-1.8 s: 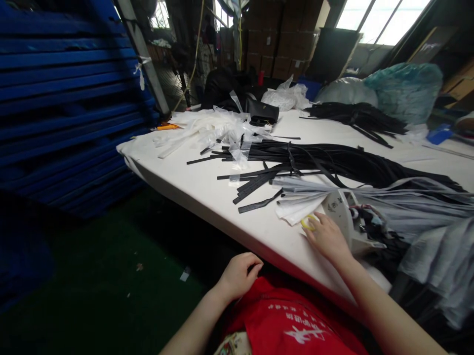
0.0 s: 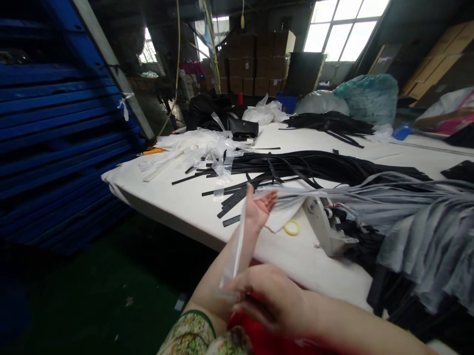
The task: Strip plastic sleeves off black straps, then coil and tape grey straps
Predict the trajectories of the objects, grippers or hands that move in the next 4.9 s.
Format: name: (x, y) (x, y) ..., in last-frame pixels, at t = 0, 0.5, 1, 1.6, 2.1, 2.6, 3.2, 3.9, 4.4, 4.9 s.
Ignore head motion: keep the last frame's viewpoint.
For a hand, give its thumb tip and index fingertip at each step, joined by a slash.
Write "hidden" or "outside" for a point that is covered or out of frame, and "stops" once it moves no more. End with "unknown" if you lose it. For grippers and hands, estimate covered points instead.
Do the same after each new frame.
clear plastic sleeve: (236, 247) (129, 327) (212, 288) (241, 275) (238, 267) (236, 264) (233, 269) hidden hidden hidden
clear plastic sleeve: hidden hidden hidden hidden hidden hidden hidden (242, 211) (143, 303) (157, 320)
left hand: (247, 185)/(270, 190) outside/(28, 354) (222, 323)/(222, 287) (255, 287)/(263, 295) (248, 270)/(251, 289) (247, 268)/(247, 286) (244, 272)/(245, 289) unknown
right hand: (239, 312)/(234, 307) (219, 266)/(224, 270) (215, 280)/(223, 281) (242, 270)/(251, 273) (281, 233)/(285, 226) (283, 227)/(284, 220) (267, 222)/(268, 224) (238, 217)/(238, 221) (193, 315)/(199, 313) (185, 283)/(195, 283)

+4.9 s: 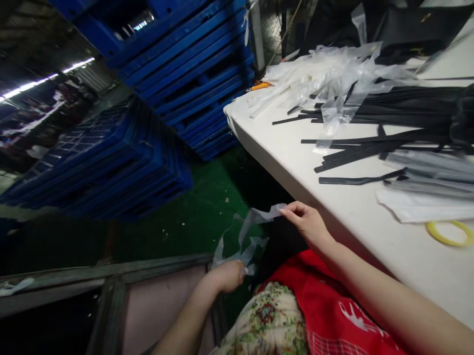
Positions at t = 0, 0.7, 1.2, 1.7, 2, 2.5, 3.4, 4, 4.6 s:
clear plastic sleeve: hidden (318, 249) (330, 237) (335, 237) (332, 237) (326, 237) (342, 256) hidden hidden
clear plastic sleeve: (252, 219) (332, 220) (337, 215) (330, 210) (325, 209) (320, 210) (339, 225) hidden hidden
clear plastic sleeve: hidden hidden hidden hidden hidden hidden (413, 190) (305, 220) (243, 221)
left hand: (244, 273)/(243, 277) (344, 239)/(344, 253) (341, 242)/(346, 250) (339, 236)/(351, 241) (331, 234)/(345, 239) (325, 235)/(340, 240) (338, 254)/(348, 264) (360, 192)/(384, 181) unknown
right hand: (280, 209)/(284, 213) (336, 222)/(337, 219) (336, 225)/(339, 227) (397, 224)/(397, 221) (429, 232)/(449, 231) (387, 202)/(386, 201) (425, 187)/(426, 198) outside/(263, 334) (274, 212)/(273, 209)

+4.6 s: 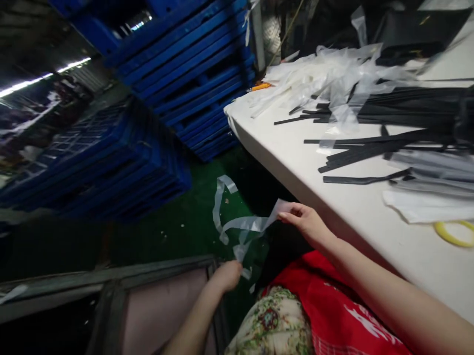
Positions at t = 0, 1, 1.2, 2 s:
clear plastic sleeve: (248, 224) (322, 204) (320, 206) (316, 213)
right hand: (279, 214)/(278, 211) (325, 207)/(322, 203) (324, 208)/(321, 209) (323, 212)/(325, 216)

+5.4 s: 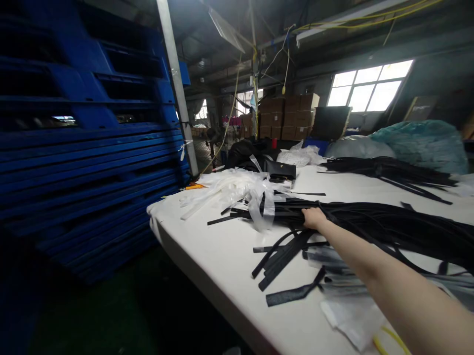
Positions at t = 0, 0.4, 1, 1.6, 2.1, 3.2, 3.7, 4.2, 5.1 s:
long black strap: hidden (309, 283) (315, 292) (316, 301) (324, 288) (309, 290) (300, 293) (311, 291) (322, 282)
long black strap: hidden hidden hidden (323, 324) (337, 304) (311, 306) (312, 283) (318, 288) (338, 304)
right hand: (306, 223)/(303, 214) (330, 258)/(318, 253) (300, 244)/(311, 254) (300, 314)/(295, 310) outside (317, 278)/(316, 275) (314, 257)/(317, 265) unknown

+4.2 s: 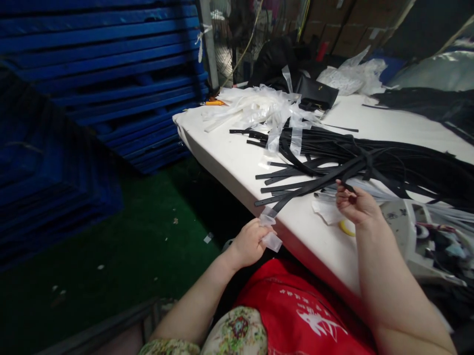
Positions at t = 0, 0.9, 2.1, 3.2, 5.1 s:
clear plastic sleeve: (272, 242) (280, 250) (280, 239) (280, 242) (247, 266)
clear plastic sleeve: (267, 213) (276, 223) (278, 218) (275, 220) hidden
clear plastic sleeve: (267, 221) (279, 230) hidden hidden hidden
long black strap: (307, 188) (319, 184) (321, 184) (297, 200) (307, 204)
long black strap: (312, 191) (327, 192) (342, 184) (304, 207) (321, 212)
left hand: (268, 238)/(278, 237) (277, 246)/(286, 248) (283, 235)/(286, 247) (274, 240)/(280, 247) (280, 242)/(284, 257)

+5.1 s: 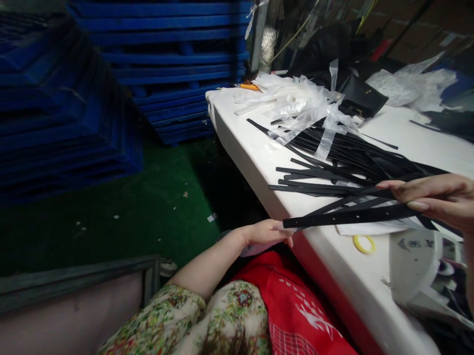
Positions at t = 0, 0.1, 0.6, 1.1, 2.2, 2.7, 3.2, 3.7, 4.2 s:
clear plastic sleeve: (256, 248) (255, 248) (255, 247) (258, 246) (270, 281) (270, 268) (270, 259) (260, 239) (261, 241)
long black strap: (330, 207) (335, 205) (334, 206) (332, 208) (342, 204) (348, 207) (364, 202) (356, 197) (368, 195)
long black strap: (348, 217) (350, 215) (345, 216) (344, 219) (349, 217) (355, 218) (370, 210) (358, 203) (370, 201)
left hand: (295, 235)/(293, 250) (292, 233)/(292, 250) (290, 235)/(292, 250) (297, 238)/(295, 253) (288, 233)/(300, 262) (295, 239)/(295, 265) (304, 251)/(297, 265) (300, 222)/(293, 236) (302, 226)/(297, 235)
right hand: (412, 207)/(402, 208) (418, 206)/(409, 204) (403, 210)/(392, 210) (375, 212)/(379, 218) (303, 283)/(295, 270) (301, 282)/(290, 278) unknown

